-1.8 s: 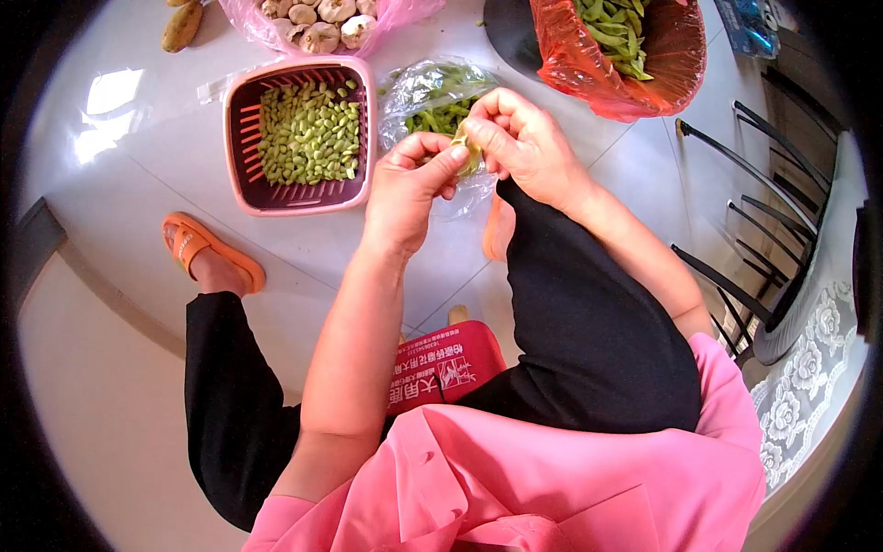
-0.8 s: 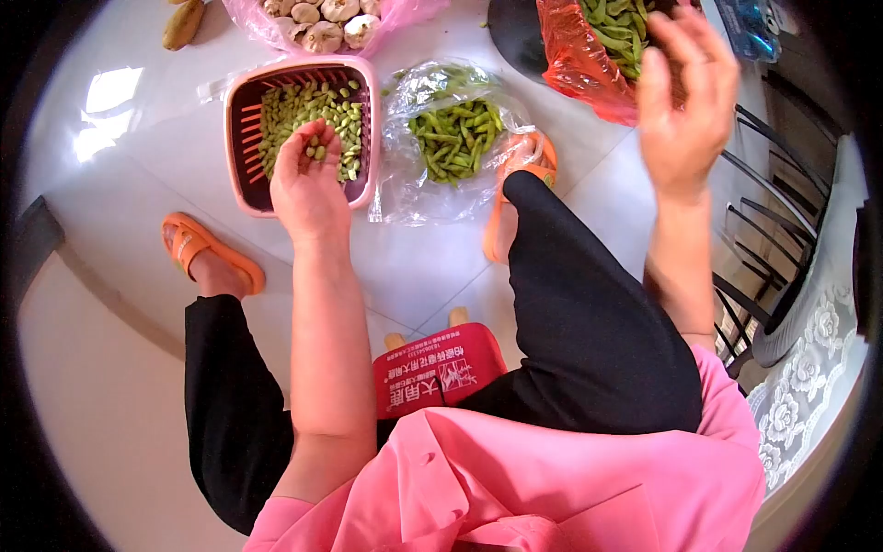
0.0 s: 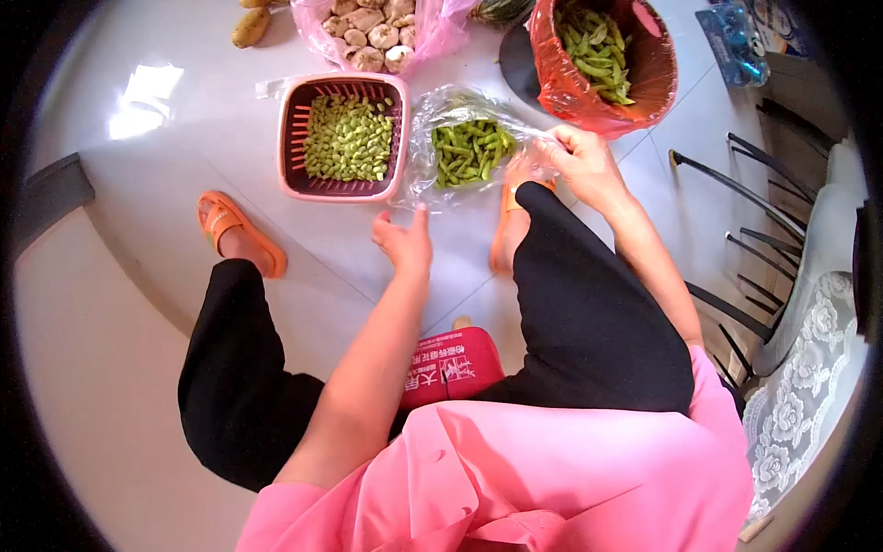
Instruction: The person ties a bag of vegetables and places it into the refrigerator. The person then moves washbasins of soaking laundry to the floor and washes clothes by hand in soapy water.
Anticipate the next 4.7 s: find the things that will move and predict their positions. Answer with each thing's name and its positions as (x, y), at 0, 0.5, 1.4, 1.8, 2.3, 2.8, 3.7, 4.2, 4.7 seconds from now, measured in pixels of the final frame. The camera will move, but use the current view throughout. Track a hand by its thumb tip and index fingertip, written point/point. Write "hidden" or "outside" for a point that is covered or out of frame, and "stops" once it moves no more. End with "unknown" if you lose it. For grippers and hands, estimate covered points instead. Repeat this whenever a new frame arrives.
clear plastic bag of green bean pods: (469, 149) (488, 256) outside outside outside outside outside outside outside
left hand: (429, 208)/(387, 200) (407, 215)/(407, 210) outside (515, 542)/(542, 546) outside/(519, 548) outside outside (490, 486)/(484, 474) (506, 522)/(514, 498)
right hand: (543, 144)/(546, 152) (590, 178)/(592, 176) (775, 486)/(787, 468) outside outside outside (667, 534)/(668, 516) outside/(503, 536) outside/(539, 542)

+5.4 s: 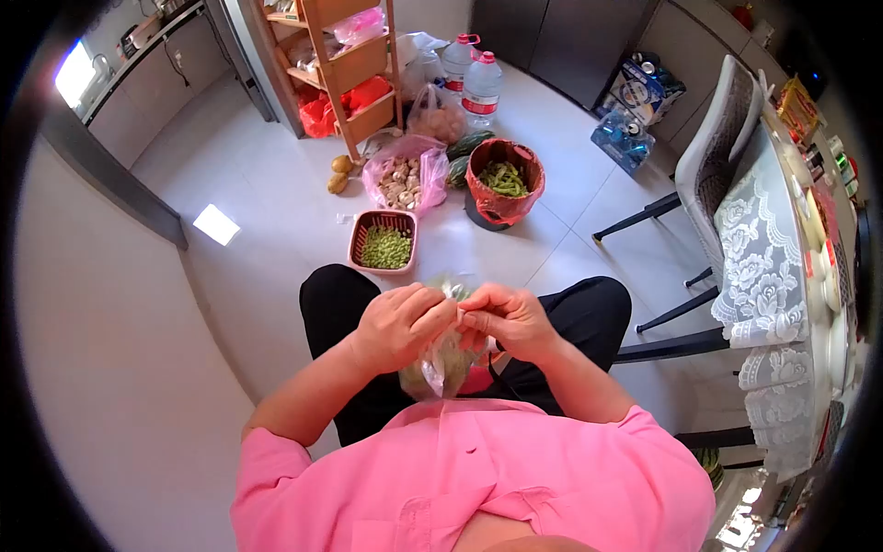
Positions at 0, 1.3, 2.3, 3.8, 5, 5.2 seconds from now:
clear plastic bag of green bean pods: (444, 356) (441, 162) (443, 26) outside outside outside
left hand: (446, 328)/(451, 307) (421, 180)/(420, 181) (413, 40)/(404, 46) outside outside unknown
right hand: (469, 313)/(460, 313) (548, 240)/(546, 245) (656, 95)/(655, 97) outside outside outside

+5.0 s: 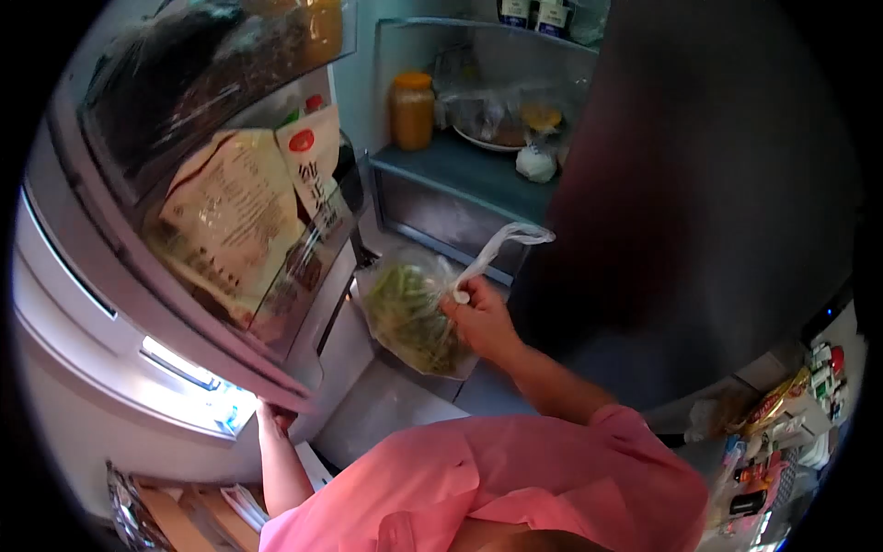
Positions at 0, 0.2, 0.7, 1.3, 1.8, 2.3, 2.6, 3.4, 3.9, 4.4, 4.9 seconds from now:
clear plastic bag of green bean pods: (415, 310) (438, 221) outside (518, 1) hidden hidden hidden hidden hidden hidden hidden
right hand: (448, 300)/(454, 294) (475, 206)/(481, 203) outside (386, 177)/(387, 178) (654, 495)/(649, 499) outside outside outside outside unknown

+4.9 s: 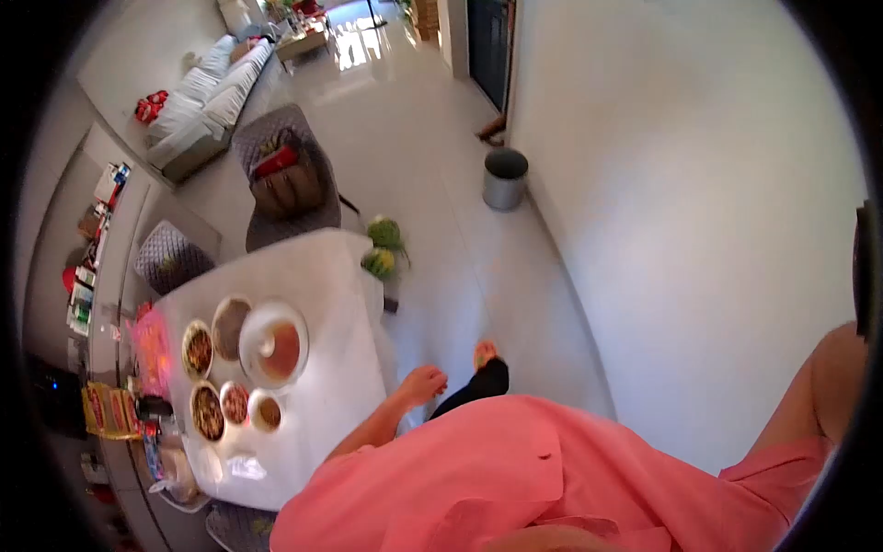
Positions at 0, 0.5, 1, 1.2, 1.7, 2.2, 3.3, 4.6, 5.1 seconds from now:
left hand: (446, 377)/(443, 386) (401, 128)/(402, 137) (356, 129)/(357, 140) (339, 87)/(340, 94) (340, 33)/(337, 37) (309, 47)/(309, 48) (322, 10)/(323, 11) outside (320, 4)/(320, 4)

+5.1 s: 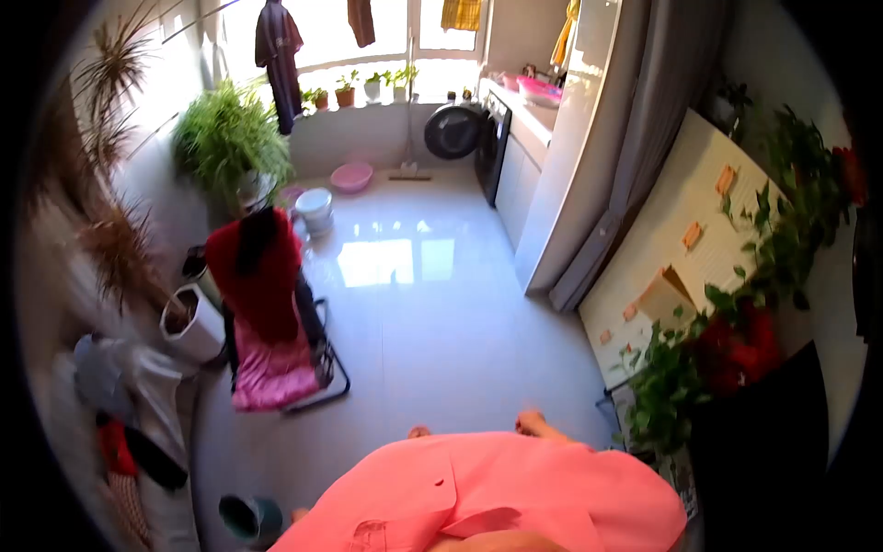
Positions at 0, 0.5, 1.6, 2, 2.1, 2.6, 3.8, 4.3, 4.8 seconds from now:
left hand: (326, 487)/(327, 490) (420, 196)/(422, 202) (530, 99)/(529, 102) (557, 110)/(558, 112) (561, 112)/(563, 113) (559, 120)/(559, 118) (568, 120)/(569, 122) (559, 118)/(559, 121) (549, 113)/(551, 116)
right hand: (515, 423)/(516, 427) (522, 312)/(523, 318) (582, 105)/(587, 104) (586, 111)/(589, 113) (585, 110)/(588, 111) (562, 109)/(559, 110) (590, 116)/(591, 118) (573, 112)/(570, 114) (559, 114)/(558, 113)

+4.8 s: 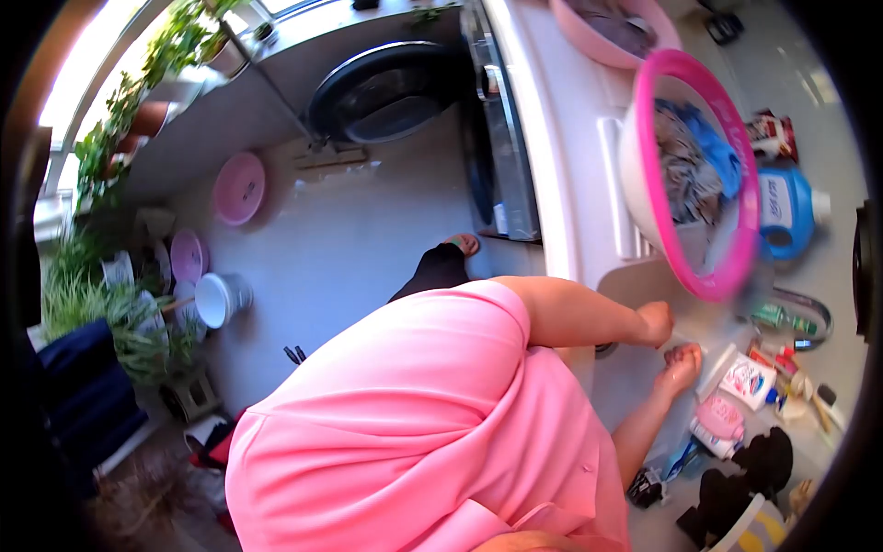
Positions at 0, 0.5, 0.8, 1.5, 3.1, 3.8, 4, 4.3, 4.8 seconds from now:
small light pink basin with lilac laundry: (615, 25) (615, 25) (615, 25) (611, 13) (381, 314) (420, 251) (425, 248) (435, 246) (446, 253)
large magenta-rimmed basin with laundry: (690, 175) (690, 175) (690, 175) (694, 173) (648, 249) (659, 249) (661, 248) (656, 248) (603, 268)
left hand: (663, 336)/(661, 341) (637, 370)/(653, 342) (658, 316)/(664, 292) (573, 6)/(566, 14) (373, 376)/(367, 355) (358, 278)/(364, 257) (359, 263)/(368, 246) (374, 263)/(383, 246) (346, 230)/(366, 226)
right hand: (683, 348)/(683, 349) (698, 327)/(695, 311) (729, 327)/(706, 294) (714, 273)/(692, 264) (672, 344)/(671, 328) (669, 346)/(674, 334) (671, 343)/(677, 331) (648, 335)/(637, 320) (410, 262)/(395, 219)

